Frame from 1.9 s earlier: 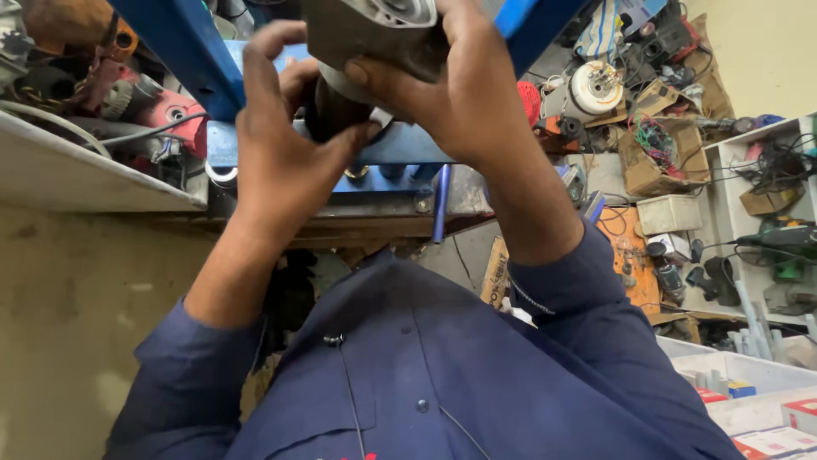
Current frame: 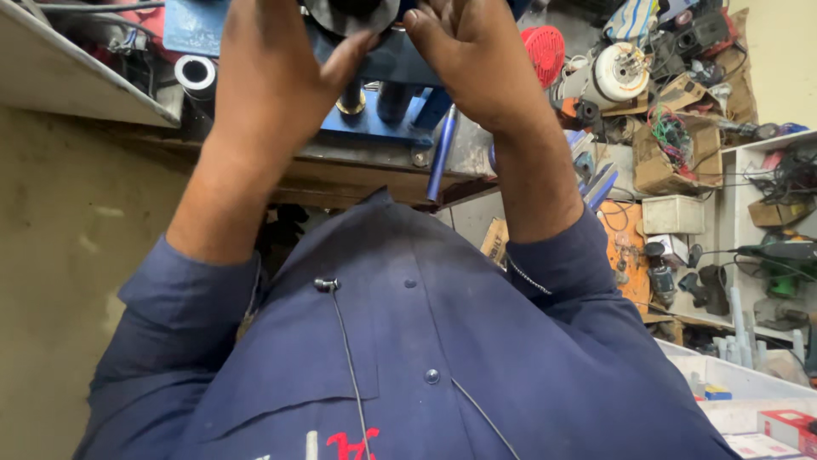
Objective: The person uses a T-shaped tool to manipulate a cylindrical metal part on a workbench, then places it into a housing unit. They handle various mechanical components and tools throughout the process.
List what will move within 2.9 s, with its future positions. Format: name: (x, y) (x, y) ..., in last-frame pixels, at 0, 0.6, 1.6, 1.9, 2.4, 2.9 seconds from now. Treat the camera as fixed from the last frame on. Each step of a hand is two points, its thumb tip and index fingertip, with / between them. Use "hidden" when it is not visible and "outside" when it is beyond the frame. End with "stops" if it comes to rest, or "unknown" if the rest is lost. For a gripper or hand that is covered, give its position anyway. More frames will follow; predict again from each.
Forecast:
grey metal gear housing with dark tube: (351, 10) outside stops
hollow steel cylinder sleeve: hidden hidden (206, 28) outside outside outside
right hand: (409, 19)/(415, 4) (410, 34)/outside (397, 40)/outside (391, 35)/outside (395, 37)/outside (395, 31)/outside

